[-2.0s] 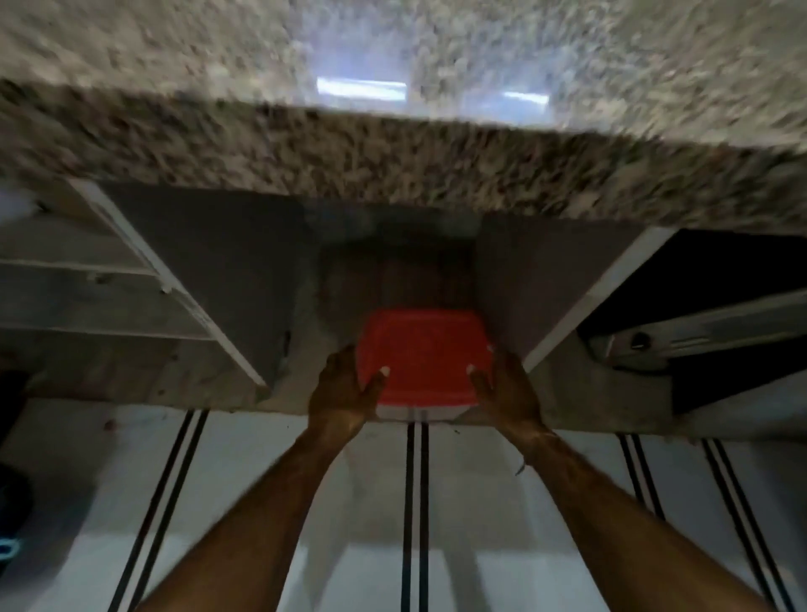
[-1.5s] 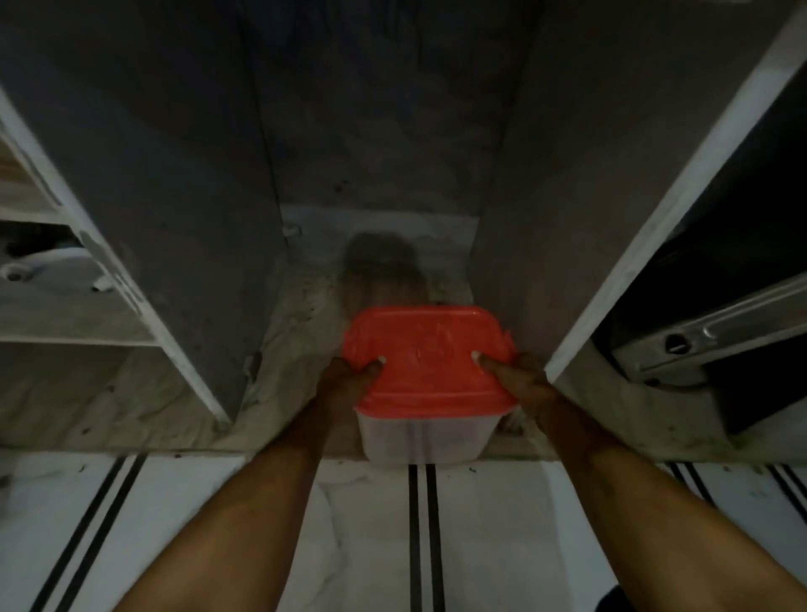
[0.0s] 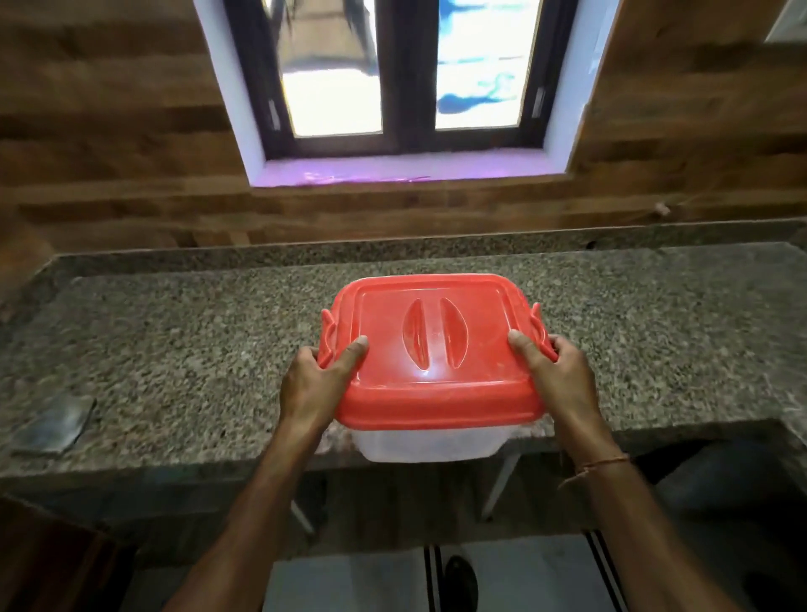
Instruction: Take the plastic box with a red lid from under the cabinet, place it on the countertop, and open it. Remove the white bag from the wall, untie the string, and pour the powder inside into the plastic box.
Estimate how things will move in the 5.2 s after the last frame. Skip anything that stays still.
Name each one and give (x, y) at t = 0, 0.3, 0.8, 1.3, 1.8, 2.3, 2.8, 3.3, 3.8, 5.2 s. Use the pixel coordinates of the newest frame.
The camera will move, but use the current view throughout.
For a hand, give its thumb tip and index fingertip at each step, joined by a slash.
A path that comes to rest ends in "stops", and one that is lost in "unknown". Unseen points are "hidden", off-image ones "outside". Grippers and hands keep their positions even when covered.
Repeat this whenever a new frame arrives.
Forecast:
translucent plastic box: (434, 442) (442, 363) (432, 350) (372, 305) stops
red plastic lid: (435, 343) (444, 282) (430, 271) (426, 272) (416, 265) (417, 240) (562, 240) (546, 324) (530, 333) hidden
left hand: (366, 334)/(339, 351) (390, 269)/(369, 296) (353, 251)/(368, 286) (339, 257)/(350, 274) (369, 247)/(343, 253) (369, 218)/(335, 219) (516, 226)/(475, 213) (530, 267)/(490, 238) (536, 263)/(488, 238) (84, 162)/(32, 152)
right hand: (512, 329)/(522, 336) (501, 265)/(507, 283) (498, 242)/(496, 275) (513, 247)/(501, 261) (468, 234)/(484, 251) (469, 226)/(486, 229) (610, 237)/(619, 240) (585, 308)/(597, 312) (572, 329)/(589, 317) (143, 136)/(145, 124)

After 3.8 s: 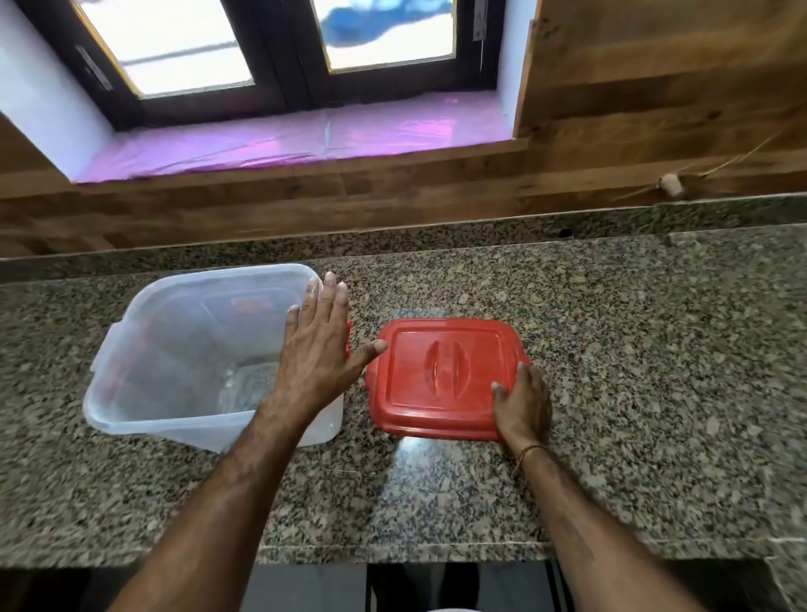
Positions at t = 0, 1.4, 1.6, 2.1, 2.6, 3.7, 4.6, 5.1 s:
red plastic lid: (446, 376) hidden hidden hidden hidden hidden (365, 402) (365, 402)
left hand: (386, 338)/(339, 280) outside outside unknown
right hand: (492, 385)/(522, 363) outside outside outside unknown

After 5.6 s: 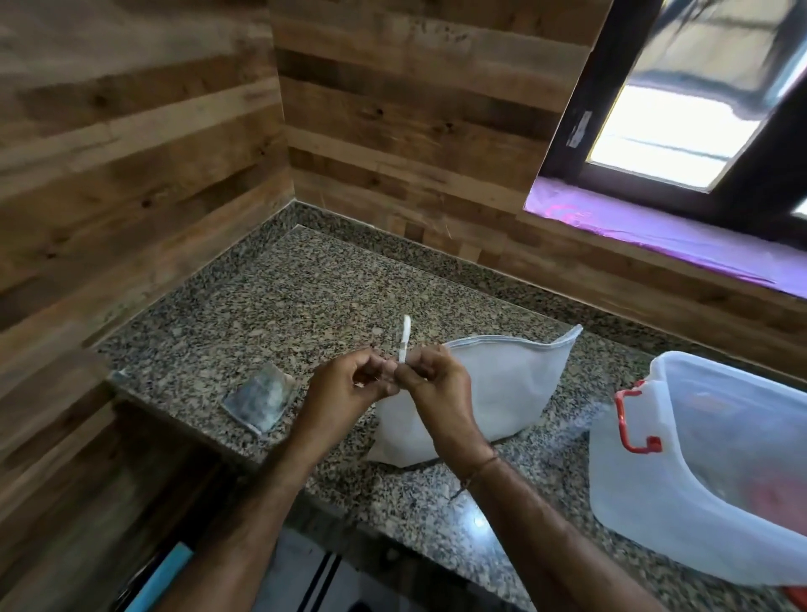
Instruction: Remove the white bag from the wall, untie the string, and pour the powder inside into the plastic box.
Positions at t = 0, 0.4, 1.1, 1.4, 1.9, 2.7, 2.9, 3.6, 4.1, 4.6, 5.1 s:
white zip bag: (477, 394) (462, 407) (482, 406) (495, 406) (480, 402) (458, 405) (456, 405) (458, 425) (448, 434) (434, 445) (427, 426)
left hand: (399, 384)/(392, 379) (391, 386)/(375, 393) (525, 360)/(509, 338) (539, 356)/(518, 356) (437, 374)/(429, 364) (364, 382)/(362, 394) (362, 384)/(369, 390) (358, 416)/(360, 403) (357, 365)/(376, 418) (377, 425)/(376, 439) (378, 411)/(378, 410)
right hand: (392, 366)/(404, 376) (468, 347)/(480, 355) (544, 335)/(556, 341) (600, 325)/(606, 338) (577, 337)/(575, 343) (560, 382)/(552, 387) (557, 387)/(544, 405) (560, 402)/(538, 410) (537, 406)/(529, 426) (495, 438)/(499, 450) (493, 429)/(499, 432)

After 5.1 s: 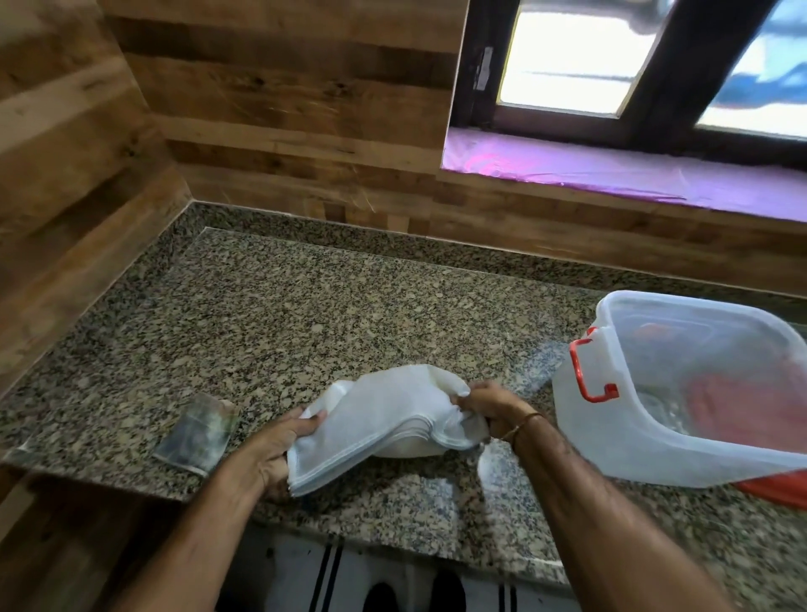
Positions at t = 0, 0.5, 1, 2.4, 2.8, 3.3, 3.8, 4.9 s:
white zip bag: (385, 419) (545, 252) (748, 321) (736, 349) (745, 354) (776, 352) (798, 361) (782, 348)
left hand: (327, 419)/(329, 417) (486, 254)/(476, 231) (692, 349)/(722, 317) (682, 312)/(676, 313) (686, 323)/(686, 321) (698, 303)/(694, 293) outside outside
right hand: (451, 404)/(457, 406) (640, 232)/(648, 222) (798, 314)/outside outside outside outside outside outside

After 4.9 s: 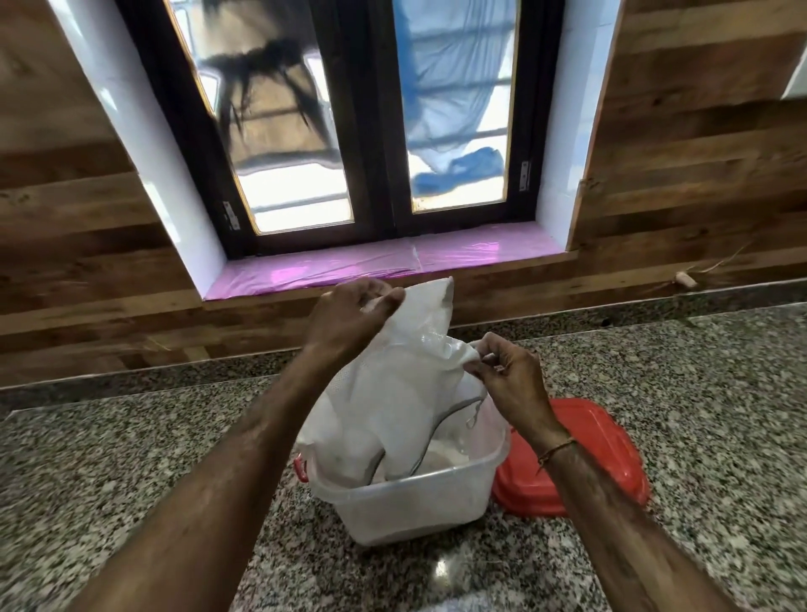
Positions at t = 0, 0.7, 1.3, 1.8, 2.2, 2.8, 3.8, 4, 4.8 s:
white zip bag: (391, 389) (395, 389) (397, 390) (404, 386) (401, 398) (415, 369) (401, 386) (388, 374) (388, 359)
left hand: (403, 286)/(391, 294) (415, 282)/(395, 302) (393, 343)/(380, 343) (373, 335)/(344, 336) (379, 313)/(366, 320) (349, 407)/(322, 427) (336, 359)/(337, 363) (321, 354)/(318, 356) (305, 384)/(293, 365)
right hand: (464, 365)/(477, 368) (456, 388)/(471, 383) (451, 340)/(452, 331) (454, 313)/(463, 320) (373, 332)/(385, 313) (408, 293)/(422, 305) (425, 328)/(441, 328) (443, 346)/(460, 334) (464, 351)/(461, 336)

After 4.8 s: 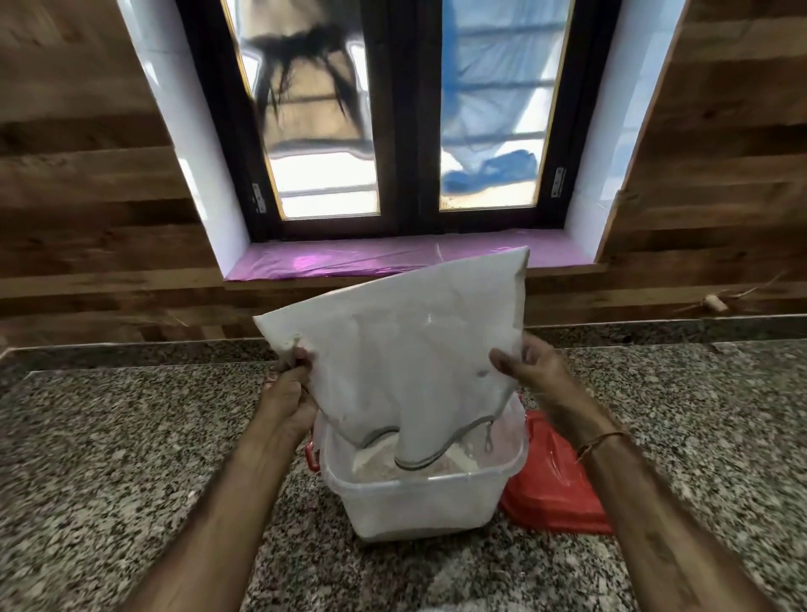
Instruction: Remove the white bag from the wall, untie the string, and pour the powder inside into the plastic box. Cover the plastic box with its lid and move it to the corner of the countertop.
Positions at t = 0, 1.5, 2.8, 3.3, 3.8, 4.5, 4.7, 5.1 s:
red plastic lid: (565, 477) (565, 477) (565, 477) (565, 477) (565, 477) (562, 466) (587, 443) (600, 364)
white zip bag: (410, 356) (364, 319) (180, 495) (200, 496) stops
left hand: (323, 373)/(314, 353) (292, 326)/(289, 318) (112, 537)/(103, 507) (248, 394)/(225, 365) (562, 379)/(513, 339) (571, 421)/(522, 362) (575, 421)/(524, 363) (563, 336)/(491, 316)
right hand: (490, 355)/(486, 339) (439, 315)/(441, 308) (279, 480)/(291, 462) (306, 359)/(319, 337) (581, 418)/(596, 410) (614, 462)/(634, 464) (643, 448)/(657, 444) (658, 382)/(654, 367)

